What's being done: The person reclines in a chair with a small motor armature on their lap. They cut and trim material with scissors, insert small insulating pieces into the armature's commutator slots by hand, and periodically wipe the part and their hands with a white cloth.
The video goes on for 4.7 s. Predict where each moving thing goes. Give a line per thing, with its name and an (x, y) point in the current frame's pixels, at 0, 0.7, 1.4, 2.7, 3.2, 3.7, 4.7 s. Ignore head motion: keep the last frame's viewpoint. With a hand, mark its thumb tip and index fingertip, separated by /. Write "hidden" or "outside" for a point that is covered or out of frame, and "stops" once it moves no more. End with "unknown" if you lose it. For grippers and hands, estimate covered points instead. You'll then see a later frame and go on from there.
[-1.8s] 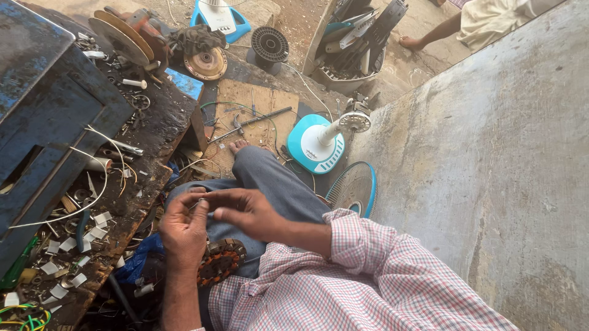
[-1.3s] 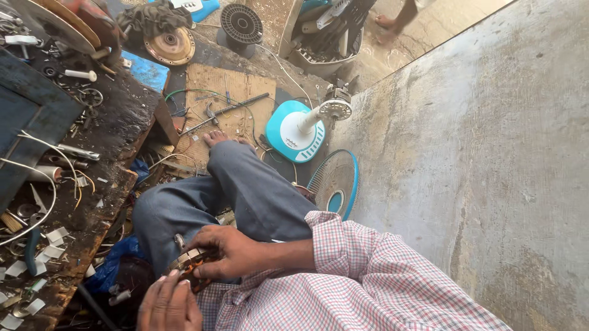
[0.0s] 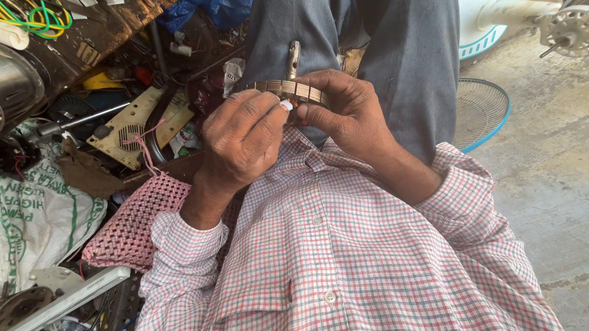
round motor armature with copper windings: (289, 92) (287, 94) (292, 94) (294, 78) (290, 86) stops
left hand: (281, 111)/(284, 106) (281, 109)/(282, 102) (290, 107)/(277, 72) (282, 96)/(283, 86) (280, 90)/(278, 74) (295, 96)/(282, 74) (284, 95)/(287, 96)
right hand: (302, 111)/(295, 86) (292, 112)/(295, 93) (299, 115)/(302, 88) (296, 95)/(293, 66) (300, 96)/(295, 72) (293, 100)/(296, 83) (299, 99)/(301, 82)

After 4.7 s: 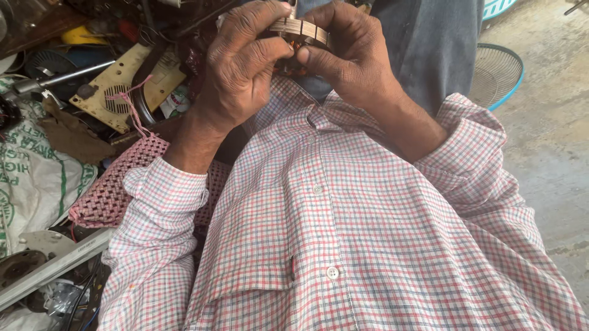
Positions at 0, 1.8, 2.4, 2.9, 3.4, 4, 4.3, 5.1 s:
round motor armature with copper windings: (296, 37) (286, 22) (287, 27) outside outside outside outside (273, 174)
orange-handled scissors: (405, 116) (405, 116) (405, 116) (405, 116) (387, 99) (188, 47) (225, 100) (174, 219)
right hand: (301, 53)/(304, 32) (311, 22)/(311, 2) (311, 24)/(308, 2) outside outside outside (496, 17)/outside (295, 183)/(277, 154)

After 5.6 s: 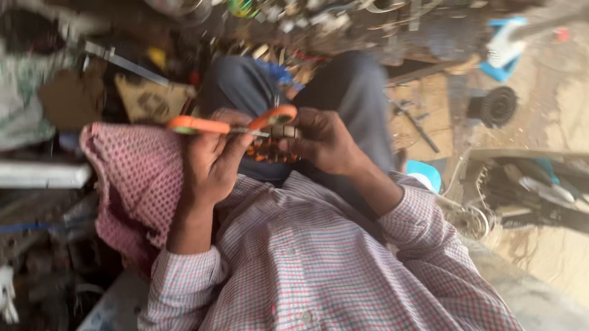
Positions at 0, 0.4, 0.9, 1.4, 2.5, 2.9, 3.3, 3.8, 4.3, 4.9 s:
round motor armature with copper windings: (274, 145) (263, 127) (264, 129) (267, 117) (256, 120) (263, 122) (260, 121) (248, 125) (255, 126) (260, 133)
orange-handled scissors: (239, 127) (248, 100) (271, 95) (259, 116) (255, 126) (204, 140) (262, 175) (266, 159) (266, 159) (277, 151)
left hand: (252, 132)/(253, 126) (254, 105)/(249, 101) (264, 101)/(260, 97) (256, 113)/(254, 110) (248, 128)/(251, 119) (229, 141)/(228, 133) (245, 188)/(242, 171) outside unknown
right hand: (283, 145)/(274, 128) (272, 123)/(267, 109) (271, 123)/(270, 109) (262, 125)/(263, 107) (266, 129)/(269, 123) (279, 124)/(276, 108) (284, 127)/(279, 108) (257, 129)/(251, 114) (257, 125)/(251, 116) (273, 173)/(255, 162)

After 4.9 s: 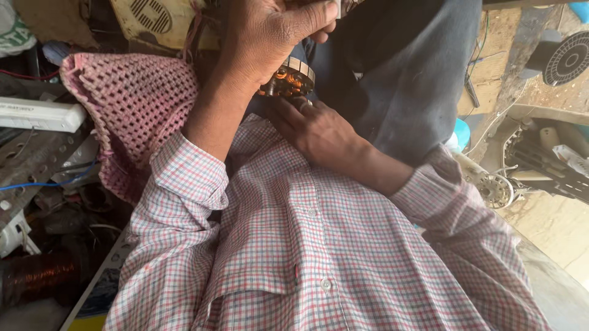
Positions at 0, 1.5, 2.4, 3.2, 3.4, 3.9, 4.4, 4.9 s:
orange-handled scissors: (304, 105) (336, 79) (358, 157) (343, 167) stops
small white insulating piece: (338, 8) (331, 19) (314, 7) (331, 31) (320, 31) (326, 29) (301, 33) (273, 38)
left hand: (331, 3)/(328, 8) (329, 13)/outside (317, 10)/outside (318, 34)/(329, 17) (312, 34)/outside (313, 31)/(310, 3) (315, 25)/outside (273, 42)/(267, 28)
right hand: (296, 131)/(275, 115) (324, 111)/(335, 51) (352, 154)/(346, 143) (340, 41)/(342, 32) (333, 45)/(331, 33) (336, 33)/(336, 28) (333, 41)/(339, 21) (303, 90)/(309, 62)

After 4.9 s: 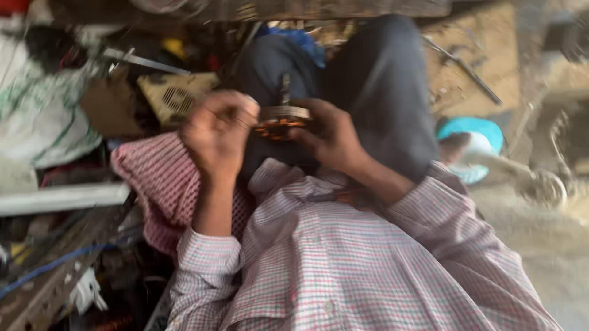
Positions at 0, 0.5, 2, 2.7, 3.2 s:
small white insulating piece: (251, 103) (270, 125) (274, 126) hidden hidden
left hand: (252, 105)/(245, 97) (267, 130)/(267, 127) (276, 130)/(260, 109) (273, 128)/(262, 112) (266, 123)/(258, 99)
right hand: (291, 134)/(291, 110) (288, 129)/(279, 113) (284, 134)/(281, 113) (289, 123)/(285, 108) (295, 107)/(291, 97)

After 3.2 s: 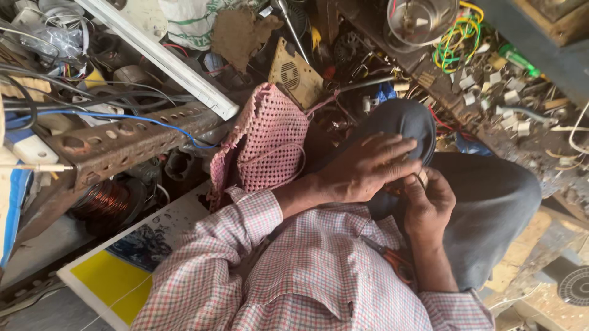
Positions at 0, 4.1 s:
round motor armature with copper windings: (412, 178) (399, 188)
right hand: (410, 178)/(413, 168) (427, 165)/(441, 154)

